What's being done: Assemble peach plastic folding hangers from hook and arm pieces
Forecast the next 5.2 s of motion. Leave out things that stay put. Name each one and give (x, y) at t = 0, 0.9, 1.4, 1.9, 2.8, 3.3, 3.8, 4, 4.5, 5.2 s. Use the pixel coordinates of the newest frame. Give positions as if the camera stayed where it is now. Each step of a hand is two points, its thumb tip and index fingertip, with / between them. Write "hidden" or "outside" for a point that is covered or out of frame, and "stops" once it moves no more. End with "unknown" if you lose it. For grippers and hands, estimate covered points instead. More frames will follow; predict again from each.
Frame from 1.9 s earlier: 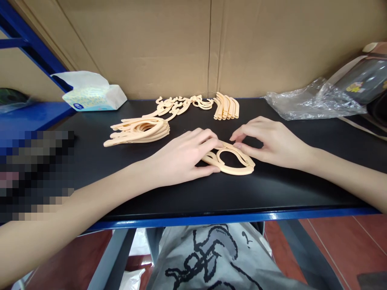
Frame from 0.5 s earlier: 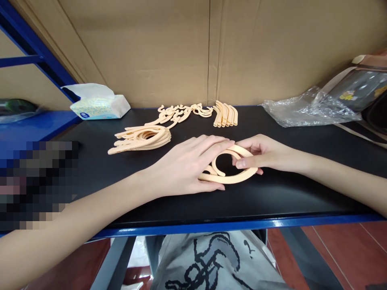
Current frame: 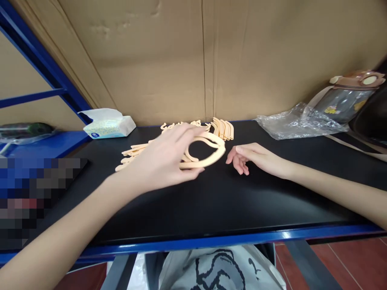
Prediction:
peach folded hanger: (193, 151) (141, 149) (142, 151) (149, 146) (143, 148) (145, 148) (145, 148) (145, 148) (145, 148) (148, 148)
left hand: (200, 165)/(207, 132) (147, 156)/(150, 141) (151, 160)/(156, 144) (160, 160)/(165, 144) (147, 160)/(156, 138) (148, 159)/(157, 139) (148, 158)/(157, 138) (149, 157)/(157, 138) (153, 159)/(160, 140) (147, 162)/(156, 138)
right hand: (232, 148)/(230, 166) (226, 161)/(227, 169) (226, 167)/(228, 173) (224, 167)/(227, 173) (225, 169)/(227, 175) stops

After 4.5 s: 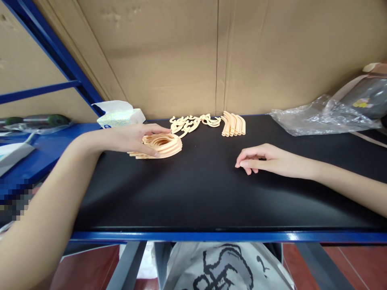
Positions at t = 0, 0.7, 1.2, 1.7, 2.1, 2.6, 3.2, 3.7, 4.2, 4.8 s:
pair of peach hanger arms: (241, 125) (241, 125) (241, 125) (241, 125) (241, 125) (241, 125) (240, 123) (242, 123) (249, 122) (247, 116)
left hand: (163, 151)/(169, 132) (157, 153)/(166, 130) (157, 154)/(167, 131) (159, 158)/(166, 130) (160, 158)/(167, 131) (156, 160)/(165, 126) (240, 192)/(244, 162) (235, 168)/(235, 154) (234, 168)/(234, 153) (231, 161)/(238, 149)
right hand: (240, 165)/(239, 171) (240, 165)/(238, 171) (239, 165)/(239, 171) (240, 165)/(238, 171) (239, 164)/(238, 171) (247, 136)/(244, 132) (240, 126)/(234, 124) (240, 127)/(235, 128) (248, 126)/(250, 128) (252, 123)/(251, 120)

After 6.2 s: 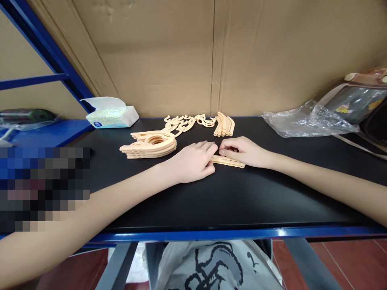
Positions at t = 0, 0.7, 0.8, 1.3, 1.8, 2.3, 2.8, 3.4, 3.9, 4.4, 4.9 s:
peach hanger hook: (207, 120) (207, 121) (206, 121) (206, 105) (221, 177) (224, 177) (229, 175) stops
left hand: (210, 162)/(212, 158) (211, 162)/(211, 158) (211, 161)/(211, 158) (211, 161)/(211, 157) (212, 160)/(214, 154) (213, 156)/(214, 154) (212, 156)/(214, 153) (212, 156)/(213, 151) (207, 146)/(208, 140) (182, 138)/(185, 135) (185, 138)/(190, 140)
right hand: (220, 152)/(227, 157) (207, 129)/(207, 125) (207, 128)/(208, 127) (207, 107)/(209, 111) (226, 186)/(233, 183) (227, 182)/(237, 183) (227, 180)/(239, 180) (227, 180)/(238, 180) (228, 174)/(240, 177) stops

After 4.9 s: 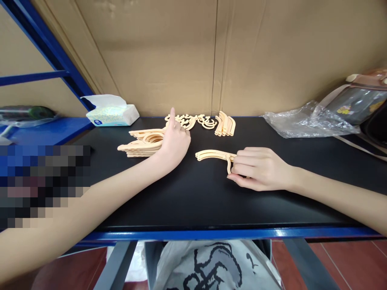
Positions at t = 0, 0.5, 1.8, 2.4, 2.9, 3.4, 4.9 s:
stack of peach folded hangers: (146, 150) (146, 150) (155, 148) (154, 149) stops
left hand: (186, 138)/(191, 140) (193, 137)/(196, 138) (177, 142)/(167, 125) (152, 156)/(161, 130) (153, 155)/(164, 128) (149, 153)/(161, 126) (151, 154)/(163, 131)

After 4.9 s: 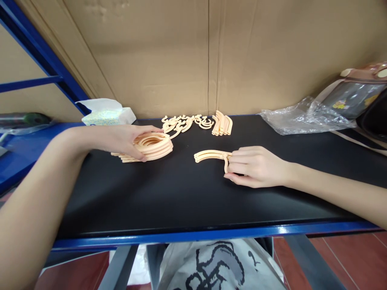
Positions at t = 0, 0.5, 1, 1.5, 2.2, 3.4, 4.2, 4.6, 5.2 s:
peach folded hanger: (146, 141) (145, 142) (146, 142) (146, 142) (145, 141) (144, 142) (132, 143) (132, 143) (144, 180)
stack of peach folded hangers: (149, 152) (149, 153) (149, 153) (149, 152) (148, 153) (147, 153) (139, 144) stops
left hand: (148, 157)/(160, 133) (147, 159)/(157, 136) (148, 159)/(159, 136) (146, 158)/(159, 136) (135, 157)/(155, 134) (146, 157)/(158, 131) (190, 149)/(186, 135) (199, 158)/(195, 148) (196, 140)/(189, 138)

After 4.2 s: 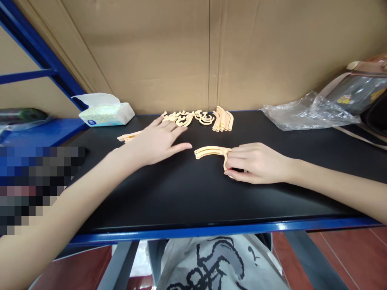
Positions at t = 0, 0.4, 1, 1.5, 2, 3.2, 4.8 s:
peach folded hanger: (130, 139) (130, 139) (143, 176) (150, 191) (150, 191) (175, 158) (140, 138)
peach folded hanger: hidden hidden hidden (157, 161) (157, 161) (177, 154) (142, 145)
peach hanger hook: (226, 168) (226, 167) (227, 168) (227, 169) (226, 169) (228, 170) (233, 171)
left hand: (190, 145)/(186, 131) (200, 154)/(196, 145) (197, 136)/(189, 134) (191, 129)/(187, 132) (150, 191)/(167, 132) (172, 167)/(188, 144) (150, 141)/(152, 124)
right hand: (226, 171)/(231, 172) (226, 171)/(231, 172) (227, 171)/(232, 172) (227, 171)/(232, 173) (226, 171)/(231, 174) (227, 168)/(231, 171) (226, 152)/(229, 154)

